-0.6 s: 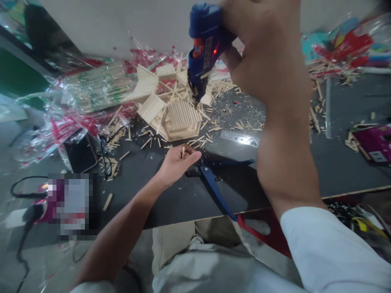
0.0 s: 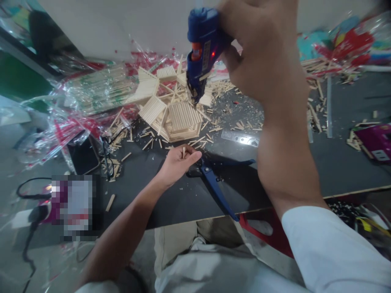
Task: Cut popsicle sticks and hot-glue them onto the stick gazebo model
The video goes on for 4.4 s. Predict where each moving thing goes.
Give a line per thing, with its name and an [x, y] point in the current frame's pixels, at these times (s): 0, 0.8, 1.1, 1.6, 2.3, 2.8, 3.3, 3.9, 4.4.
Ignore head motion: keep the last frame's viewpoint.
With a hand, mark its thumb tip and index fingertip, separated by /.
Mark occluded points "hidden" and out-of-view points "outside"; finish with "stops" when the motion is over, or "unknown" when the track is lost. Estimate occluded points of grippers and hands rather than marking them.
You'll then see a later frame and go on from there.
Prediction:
blue hot glue gun: [203, 53] hidden hidden hidden hidden hidden hidden [261, 5] [268, 110]
right hand: [223, 39]/[208, 42] [217, 38]/[199, 43] [211, 33]/[202, 40] [216, 34]/[201, 40] [211, 33]/[206, 38] [207, 38]/[197, 31] [210, 31]/[193, 31] [262, 42]/[257, 22] unknown

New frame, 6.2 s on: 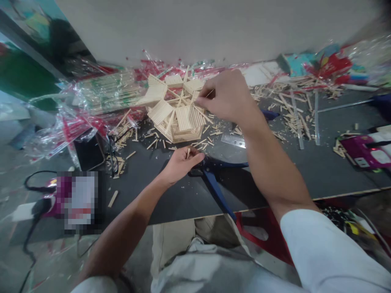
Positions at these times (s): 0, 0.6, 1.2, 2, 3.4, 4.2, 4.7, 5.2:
thin wooden stick: [188, 153] [188, 153] [188, 153] [186, 152] [183, 149] [182, 148] [180, 148] [183, 150]
left hand: [207, 154]/[197, 160] [207, 154]/[197, 160] [207, 154]/[196, 159] [206, 153]/[195, 158] [201, 150]/[190, 154] [200, 149]/[190, 152] [200, 148]/[190, 152] [201, 149]/[192, 155]
right hand: [196, 103]/[198, 111] [192, 109]/[198, 108] [190, 104]/[197, 106] [212, 87]/[214, 97] [205, 151]/[201, 152] [205, 128]/[206, 115] outside/[299, 21] unknown

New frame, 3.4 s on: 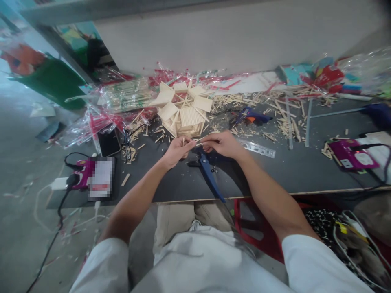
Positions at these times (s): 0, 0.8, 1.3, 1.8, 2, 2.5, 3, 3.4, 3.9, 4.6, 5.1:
thin wooden stick: [185, 142] [184, 141] [182, 141] [184, 143] [184, 141] [193, 132] [202, 123] [203, 121] [201, 121] [203, 123] [204, 125]
left hand: [198, 142]/[190, 147] [198, 141]/[190, 146] [198, 141]/[190, 146] [199, 142]/[192, 148] [199, 142]/[192, 148] [196, 136]/[197, 146] [206, 129]/[208, 139] [206, 122]/[212, 129] [206, 123]/[210, 131] [208, 124]/[210, 132] [205, 129]/[206, 131]
right hand: [203, 145]/[200, 146] [205, 127]/[206, 116] [303, 33]/[279, 45] unknown

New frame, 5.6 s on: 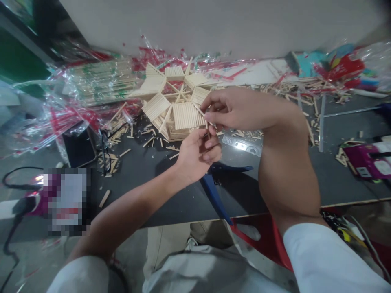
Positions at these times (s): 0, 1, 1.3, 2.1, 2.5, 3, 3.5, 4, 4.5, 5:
thin wooden stick: [207, 128] [216, 126] [215, 124] [198, 145] [189, 156] [191, 158] [191, 158] [191, 163] [188, 166] [187, 165]
left hand: [208, 129]/[210, 135] [209, 127]/[209, 133] [210, 126]/[208, 133] [192, 152]/[187, 163] [189, 156]/[185, 166] [190, 160]/[185, 169] [190, 157]/[183, 169] [143, 172]/[170, 170] [179, 165]/[173, 168] [184, 152]/[178, 163]
right hand: [202, 123]/[200, 118] [206, 115]/[207, 122] [203, 115]/[212, 121] [205, 158]/[198, 148] [190, 160]/[191, 155] [192, 165]/[194, 162] [192, 163]/[192, 161] [204, 158]/[203, 157] [200, 160]/[201, 160] [199, 161]/[200, 158]

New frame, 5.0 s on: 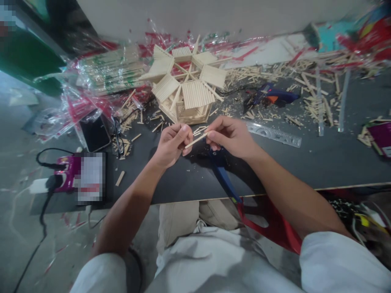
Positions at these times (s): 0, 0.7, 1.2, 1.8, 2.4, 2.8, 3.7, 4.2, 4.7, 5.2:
blue-handled cutters: [219, 164] [219, 164] [224, 160] [231, 154] [225, 154] [224, 155] [224, 154] [222, 154] stops
thin wooden stick: [196, 141] [200, 135] [201, 138] [208, 136] [210, 140] stops
left hand: [193, 125]/[187, 141] [199, 134]/[199, 142] [200, 137]/[202, 145] [204, 138]/[206, 142] [207, 142]/[206, 149] [208, 143]/[205, 151] [208, 144]/[210, 148] stops
right hand: [208, 136]/[209, 135] [205, 135]/[209, 133] [229, 174]/[229, 149] [235, 165]/[222, 159] [227, 168]/[220, 155] [224, 169]/[221, 155] [230, 167]/[221, 156] [227, 167]/[218, 154] stops

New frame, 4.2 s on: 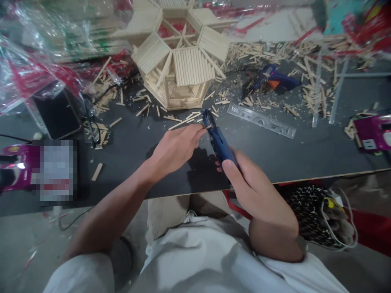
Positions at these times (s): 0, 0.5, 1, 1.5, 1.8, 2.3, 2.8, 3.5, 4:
blue-handled cutters: [221, 145] [219, 144] [218, 144] [217, 144] [218, 144] [218, 145] [216, 144] [221, 177] [215, 183]
thin wooden stick: [207, 128] [206, 127] [206, 128] [206, 128] [206, 128] [205, 128] [203, 146] [200, 166] [195, 172]
left hand: [204, 132]/[203, 137] [203, 132]/[202, 139] [204, 133]/[202, 138] [203, 132]/[200, 141] [203, 132]/[201, 139] [200, 132]/[200, 141] [195, 133]/[199, 140] [196, 172]/[197, 174] [190, 177]/[191, 179]
right hand: [224, 160]/[213, 145] [222, 161]/[213, 143] [222, 161]/[212, 144] [221, 160]/[211, 144] [222, 160]/[211, 147] [223, 159]/[211, 143] [216, 152]/[218, 172] [221, 182]/[235, 207] [215, 188]/[231, 213]

